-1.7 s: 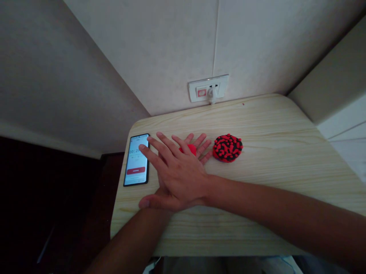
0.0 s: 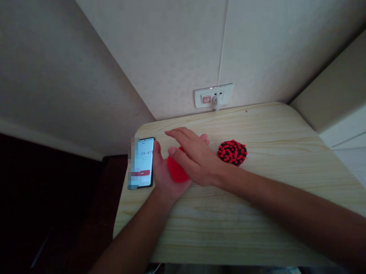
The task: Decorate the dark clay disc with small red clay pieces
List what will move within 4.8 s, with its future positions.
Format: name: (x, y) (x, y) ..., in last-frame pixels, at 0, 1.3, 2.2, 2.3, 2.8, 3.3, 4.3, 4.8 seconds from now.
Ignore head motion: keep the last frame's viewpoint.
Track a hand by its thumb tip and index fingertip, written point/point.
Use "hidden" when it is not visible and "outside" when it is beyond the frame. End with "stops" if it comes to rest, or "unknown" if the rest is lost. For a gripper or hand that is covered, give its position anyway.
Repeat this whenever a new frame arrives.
flat red clay sheet: hidden (212, 154) (198, 152) (194, 149) stops
small red clay piece: hidden hidden (284, 217) (284, 217) (291, 189) (296, 165) (265, 135) (263, 139)

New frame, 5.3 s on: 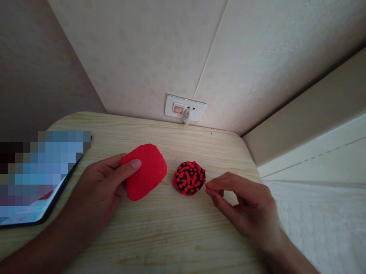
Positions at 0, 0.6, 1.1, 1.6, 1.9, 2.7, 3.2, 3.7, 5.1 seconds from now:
flat red clay sheet: (145, 171) (145, 171) (145, 171) (145, 171) (146, 171) (145, 171) (146, 172) (176, 239) (183, 229)
left hand: (150, 169)/(147, 155) (152, 170)/(149, 154) (152, 167)/(149, 155) (151, 163)/(151, 157) (151, 165)/(150, 157) (153, 166)/(150, 157) (152, 168)/(150, 159) (168, 241)/(165, 232) (180, 218)/(176, 220)
right hand: (213, 191)/(206, 192) (210, 190)/(200, 188) (211, 191)/(200, 190) (210, 191)/(201, 190) (209, 193)/(201, 192) (209, 193)/(202, 193) (215, 194)/(211, 193) (180, 242)/(182, 254) (187, 235)/(193, 244)

